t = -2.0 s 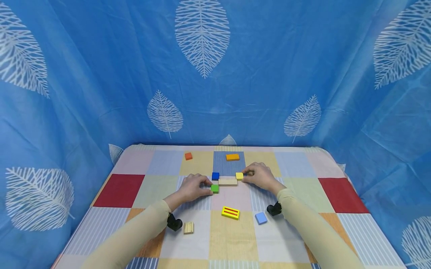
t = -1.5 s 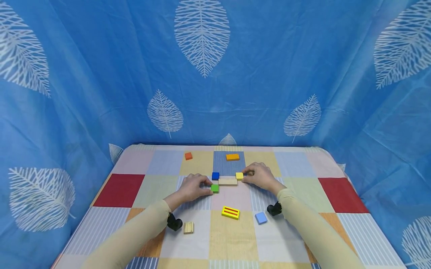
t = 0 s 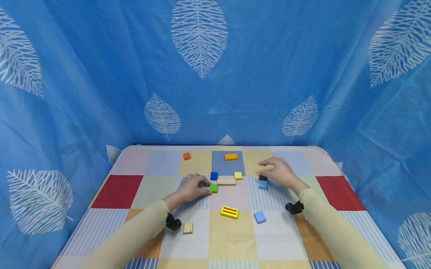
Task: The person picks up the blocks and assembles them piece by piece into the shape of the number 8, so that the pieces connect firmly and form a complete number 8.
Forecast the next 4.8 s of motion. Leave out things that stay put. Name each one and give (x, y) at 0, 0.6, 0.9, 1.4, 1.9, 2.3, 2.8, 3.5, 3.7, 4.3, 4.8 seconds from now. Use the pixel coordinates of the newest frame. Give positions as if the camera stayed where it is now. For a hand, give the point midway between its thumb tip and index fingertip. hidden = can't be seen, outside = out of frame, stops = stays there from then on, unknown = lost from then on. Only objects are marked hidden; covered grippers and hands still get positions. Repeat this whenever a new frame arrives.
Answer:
dark brown square block: (263, 177) (263, 177) (263, 177) (262, 176) (260, 175) (260, 175) (260, 174) (260, 175) (260, 175) (259, 172) (246, 184)
right hand: (261, 168) (268, 177) (269, 177) (268, 176) (266, 175) (266, 175) (265, 175) (265, 175) (265, 175) (264, 173) (252, 185)

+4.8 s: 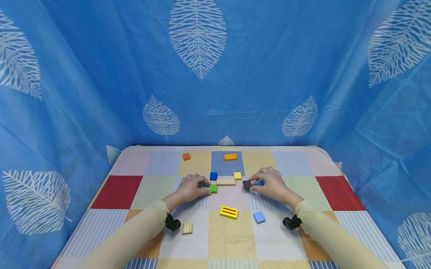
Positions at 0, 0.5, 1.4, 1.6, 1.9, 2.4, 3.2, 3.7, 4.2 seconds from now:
right hand: (252, 185) (246, 192) (244, 190) (243, 190) (243, 190) (250, 186) (266, 184) stops

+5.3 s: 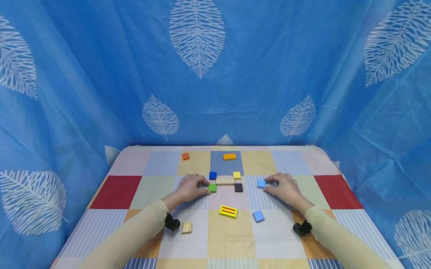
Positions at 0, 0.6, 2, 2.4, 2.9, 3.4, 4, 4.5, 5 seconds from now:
light blue square block: (261, 184) (261, 184) (251, 187) (248, 188) (245, 191) (242, 195) (241, 196) stops
right hand: (267, 185) (267, 185) (256, 189) (253, 191) (251, 194) (248, 198) (245, 198) stops

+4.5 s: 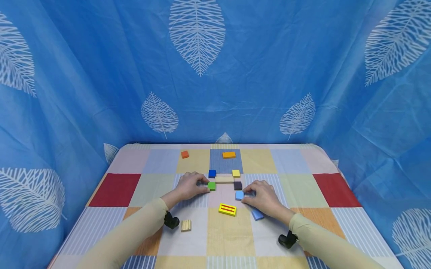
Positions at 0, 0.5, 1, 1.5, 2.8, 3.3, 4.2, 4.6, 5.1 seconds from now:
left hand: (210, 187) (210, 187) (210, 187) (210, 187) (210, 187) (210, 187) (200, 180) (191, 195) (187, 222)

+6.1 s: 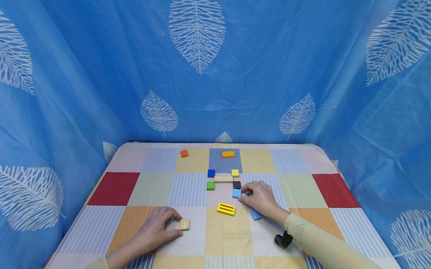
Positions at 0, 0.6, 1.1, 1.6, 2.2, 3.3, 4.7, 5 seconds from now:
small striped wooden square block: (185, 224) (185, 224) (187, 224) (202, 201) (212, 196) stops
left hand: (183, 229) (183, 229) (185, 227) (200, 205) (210, 200) stops

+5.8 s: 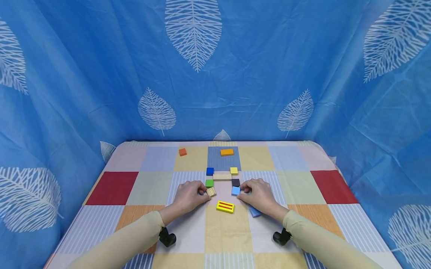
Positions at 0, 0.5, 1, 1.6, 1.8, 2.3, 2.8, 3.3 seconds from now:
right hand: (240, 194) (240, 194) (240, 194) (241, 194) (242, 194) (245, 192) (242, 195) (235, 208)

